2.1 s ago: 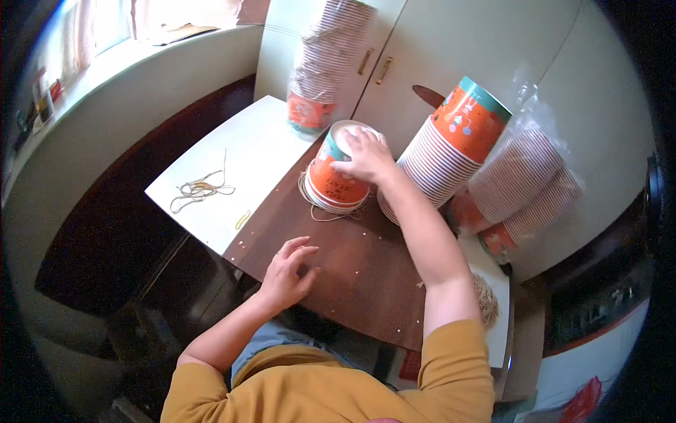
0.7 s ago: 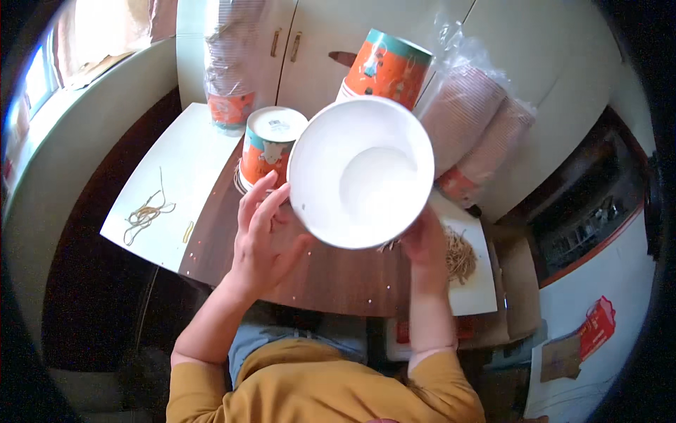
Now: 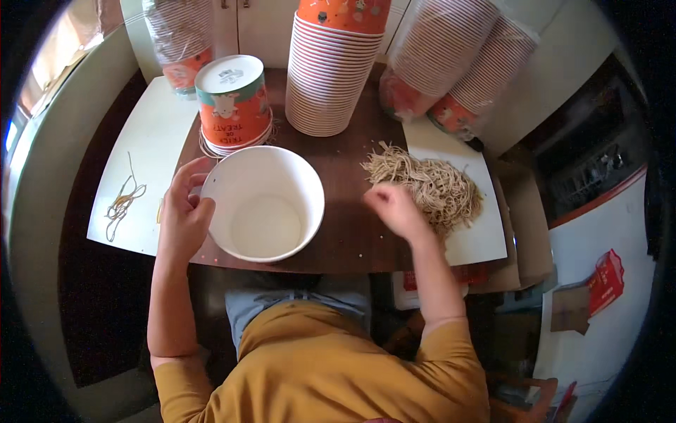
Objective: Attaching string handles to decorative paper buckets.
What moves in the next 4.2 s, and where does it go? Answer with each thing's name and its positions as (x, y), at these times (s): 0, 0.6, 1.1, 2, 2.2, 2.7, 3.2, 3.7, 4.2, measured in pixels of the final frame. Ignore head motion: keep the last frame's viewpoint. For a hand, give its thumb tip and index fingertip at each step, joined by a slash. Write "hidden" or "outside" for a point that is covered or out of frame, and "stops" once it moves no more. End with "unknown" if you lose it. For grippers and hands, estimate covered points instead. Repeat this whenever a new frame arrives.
orange paper bucket with white interior: (262, 205) (285, 208) (285, 208) (285, 208) (285, 208) (285, 208) (280, 211) (281, 211) (277, 199)
piece of twine: hidden (427, 163) (413, 143) (295, 132) (266, 160) (251, 192) (246, 187) (239, 190) (246, 195)
left hand: (206, 200)/(205, 158) (222, 201)/(210, 175) (219, 201)/(208, 172) (272, 186)/(271, 183) (251, 173)/(243, 170) (212, 189)/(215, 179) (224, 196)/(229, 185) (227, 197)/(230, 187) (203, 202)/(205, 204)
right hand: (366, 201)/(364, 199) (427, 164)/(429, 163) (418, 142)/(419, 144) (325, 106)/(313, 106) (265, 149)/(250, 130) (254, 191)/(257, 193) (250, 185)/(253, 189) (242, 189)/(247, 193) (249, 245)/(261, 193)

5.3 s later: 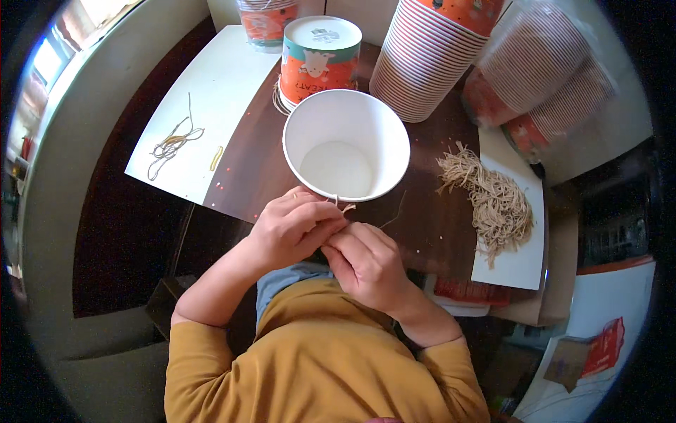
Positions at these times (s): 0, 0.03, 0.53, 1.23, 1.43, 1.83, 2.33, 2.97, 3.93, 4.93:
orange paper bucket with white interior: (346, 147) (346, 148) (344, 152) (341, 146) (336, 145) (299, 141) (283, 143) (295, 142) (335, 132) (421, 186)
piece of twine: (349, 210) (349, 212) (345, 217) (331, 207) (318, 205) (301, 207) (300, 207) (308, 209) (318, 186) (364, 170)
left hand: (336, 223)/(340, 211) (335, 225)/(340, 214) (326, 230)/(337, 218) (312, 219)/(318, 211) (303, 215)/(305, 206) (293, 204)/(288, 201) (291, 210)/(289, 203) (300, 218)/(304, 210) (303, 212)/(304, 206) (219, 93)/(233, 96)
right hand: (330, 245)/(333, 239) (330, 246)/(333, 241) (348, 233)/(358, 213) (341, 213)/(345, 206) (331, 213)/(333, 204) (309, 208)/(307, 197) (312, 200)/(303, 192) (320, 198)/(307, 204) (313, 210)/(310, 186) (466, 238)/(461, 217)

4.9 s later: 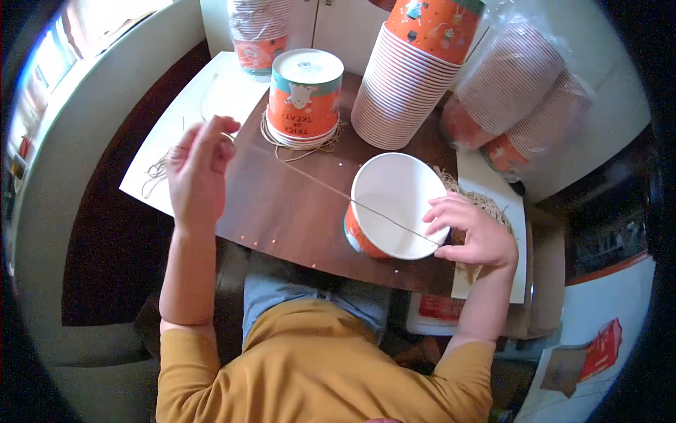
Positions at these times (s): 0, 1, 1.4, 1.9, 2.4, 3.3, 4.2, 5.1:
orange paper bucket with white interior: (395, 207) (407, 208) (407, 208) (385, 205) (355, 214) (371, 225) (404, 233) (400, 229)
piece of twine: (338, 194) (409, 168) (405, 208) (412, 216) (388, 230) (380, 235) (427, 230) (425, 229)
left hand: (212, 123)/(224, 126) (394, 165)/(394, 157) (379, 161)/(375, 154) (334, 172)/(341, 157) (336, 160)/(329, 156) (321, 199)/(337, 173) (340, 271)/(338, 218) (328, 255)/(331, 238)
right hand: (439, 254)/(433, 234) (415, 160)/(400, 133) (386, 159)/(382, 159) (410, 185)/(414, 183) (393, 189)/(397, 189) (384, 185)/(388, 183) (352, 241)/(350, 240) (358, 239)/(354, 240)

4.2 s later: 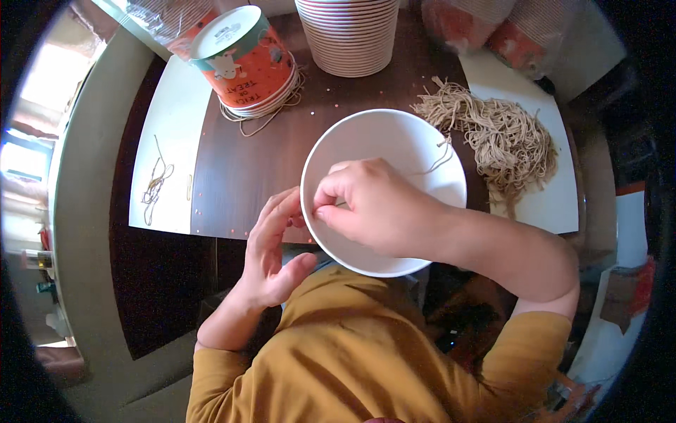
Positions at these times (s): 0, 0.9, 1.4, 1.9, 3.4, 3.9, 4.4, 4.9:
orange paper bucket with white interior: (383, 190) (385, 181) (387, 183) (377, 179) (385, 214) (378, 194) (367, 196) (328, 143)
piece of twine: (428, 171) (428, 169) (436, 188) (343, 223) (311, 210) (316, 213) (323, 241) (301, 212)
left hand: (317, 255)/(304, 189) (309, 233)/(303, 214) (312, 233)/(310, 222) (306, 233)/(305, 233) (305, 215)/(321, 215) (315, 216)/(332, 223) (307, 243)/(307, 231) (294, 219)/(285, 207)
right hand: (325, 213)/(327, 210) (335, 207)/(333, 208) (330, 212)/(335, 219) (347, 257)/(335, 198) (298, 199)/(311, 179) (329, 226)/(325, 215) (338, 247)/(335, 242) (317, 232)/(310, 228)

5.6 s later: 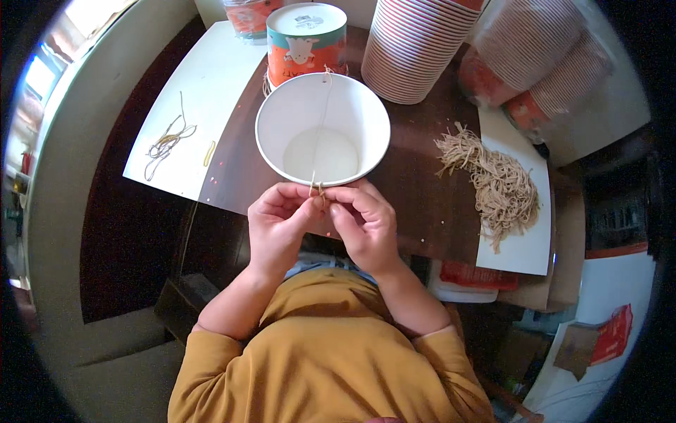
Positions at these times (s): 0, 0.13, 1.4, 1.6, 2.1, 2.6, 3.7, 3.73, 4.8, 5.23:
orange paper bucket with white interior: (322, 130) (315, 131) (294, 135) (292, 136) (285, 137) (289, 134) (309, 147) (302, 143) (305, 52) (307, 45)
orange paper bucket with white interior: (470, 3) (470, 3) (470, 3) (470, 3) (470, 3) (470, 3) (470, 3) (470, 3) (470, 3) outside
piece of twine: (318, 169) (316, 175) (303, 170) (309, 173) (299, 179) (294, 170) (244, 159) (244, 159) hidden hidden
left hand: (316, 199)/(314, 192) (313, 200)/(308, 193) (310, 206)/(307, 201) (301, 210)/(298, 206) (294, 214)/(289, 210) (296, 206)/(294, 204) (213, 190)/(221, 167) (189, 170)/(195, 145) (289, 84)/(254, 49) (430, 10)/outside
right hand: (333, 206)/(327, 192) (326, 205)/(319, 194) (325, 193)/(309, 194) (326, 190)/(312, 191) (330, 180)/(319, 193) (303, 210)/(305, 196) (329, 91)/(324, 84) (329, 87)/(322, 75) (371, 25)/(386, 9) outside

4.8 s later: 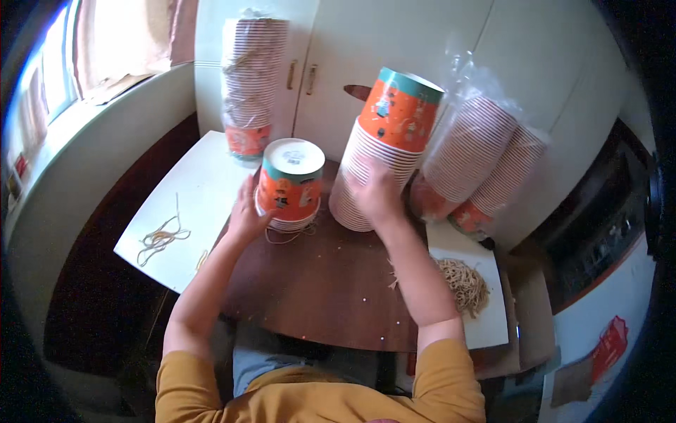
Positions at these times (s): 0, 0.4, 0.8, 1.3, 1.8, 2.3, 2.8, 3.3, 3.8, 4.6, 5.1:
orange paper bucket with white interior: (400, 110) (401, 108) (416, 82) (435, 196) (323, 267) (335, 273) (335, 273) (335, 273) (360, 283) (366, 282) (368, 281)
piece of twine: hidden hidden hidden hidden (436, 257) (431, 225) (362, 239) (329, 240) (324, 258) (328, 274) (323, 272)
left hand: (277, 210)/(253, 173) (392, 157)/(343, 123) (403, 150)/(364, 113) (403, 253)/(409, 185) (307, 311)/(306, 304) (306, 284)/(313, 264) (347, 247)/(346, 238) (319, 244)/(321, 241) (322, 281)/(311, 254) (312, 282)/(314, 270) (313, 280)/(314, 274)
right hand: (347, 172)/(360, 157) (408, 85)/(420, 80) (431, 48)/(446, 50) (463, 248)/(460, 234) (433, 259)/(435, 258) (421, 213)/(422, 216) (366, 239)/(364, 240) (337, 239)/(337, 236) (328, 259)/(329, 262) (334, 272)/(336, 274) (328, 272)/(327, 274)

